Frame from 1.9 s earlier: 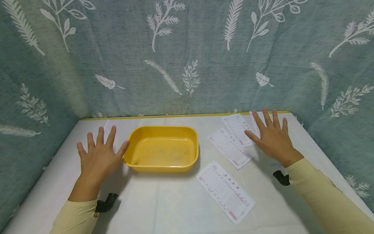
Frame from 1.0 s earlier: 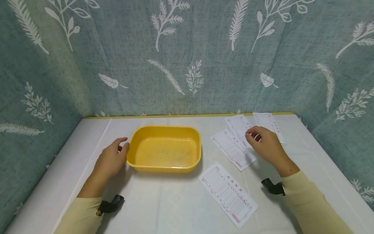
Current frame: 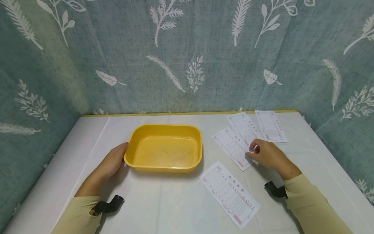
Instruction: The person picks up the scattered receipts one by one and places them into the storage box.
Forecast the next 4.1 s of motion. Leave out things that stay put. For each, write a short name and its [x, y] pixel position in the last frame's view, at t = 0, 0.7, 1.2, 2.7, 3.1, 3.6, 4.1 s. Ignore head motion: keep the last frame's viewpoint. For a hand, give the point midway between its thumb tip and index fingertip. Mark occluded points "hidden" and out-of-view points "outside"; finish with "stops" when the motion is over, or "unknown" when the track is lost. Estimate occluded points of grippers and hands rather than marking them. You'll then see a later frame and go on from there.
right hand: [243, 152] [246, 158] [246, 158] [242, 155] [244, 157] [243, 152] [245, 144]

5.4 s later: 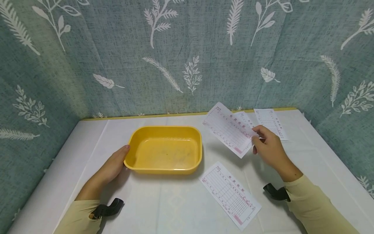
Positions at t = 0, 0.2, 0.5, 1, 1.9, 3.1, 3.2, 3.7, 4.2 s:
white receipt with red print: [230, 130] [228, 130] [227, 131] [222, 132] [215, 135] [201, 140] [200, 139] [191, 134] [182, 133]
right hand: [246, 134] [244, 134] [243, 134] [240, 136] [236, 140] [221, 142] [220, 141] [213, 137] [205, 135]

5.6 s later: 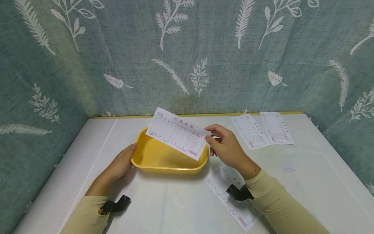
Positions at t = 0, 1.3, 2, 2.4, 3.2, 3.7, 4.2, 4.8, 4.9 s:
white receipt with red print: [178, 133] [183, 138] [183, 143] [182, 146] [180, 148] [178, 150] stops
right hand: [199, 134] [201, 138] [200, 140] [199, 141] [194, 141] [191, 143] stops

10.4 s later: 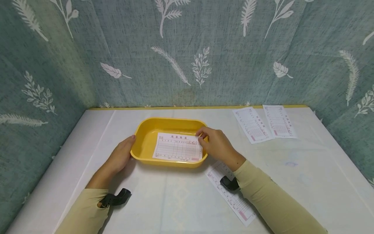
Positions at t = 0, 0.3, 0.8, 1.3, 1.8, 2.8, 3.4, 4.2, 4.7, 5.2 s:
white receipt with red print: [230, 194] [230, 194] [230, 194] [230, 194] [230, 194] [230, 194] [230, 194] [230, 194] [238, 191] [238, 191]
right hand: [193, 137] [193, 137] [193, 138] [192, 140] [192, 138] [204, 129] [211, 136] [219, 157] [218, 161] [218, 161]

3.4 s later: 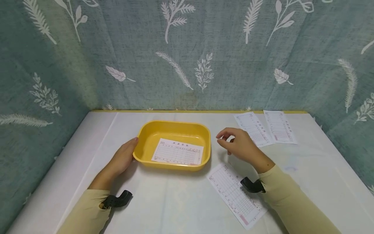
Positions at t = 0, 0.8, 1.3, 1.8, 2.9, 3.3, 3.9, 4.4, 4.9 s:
right hand: [212, 140] [220, 161] [219, 165] stops

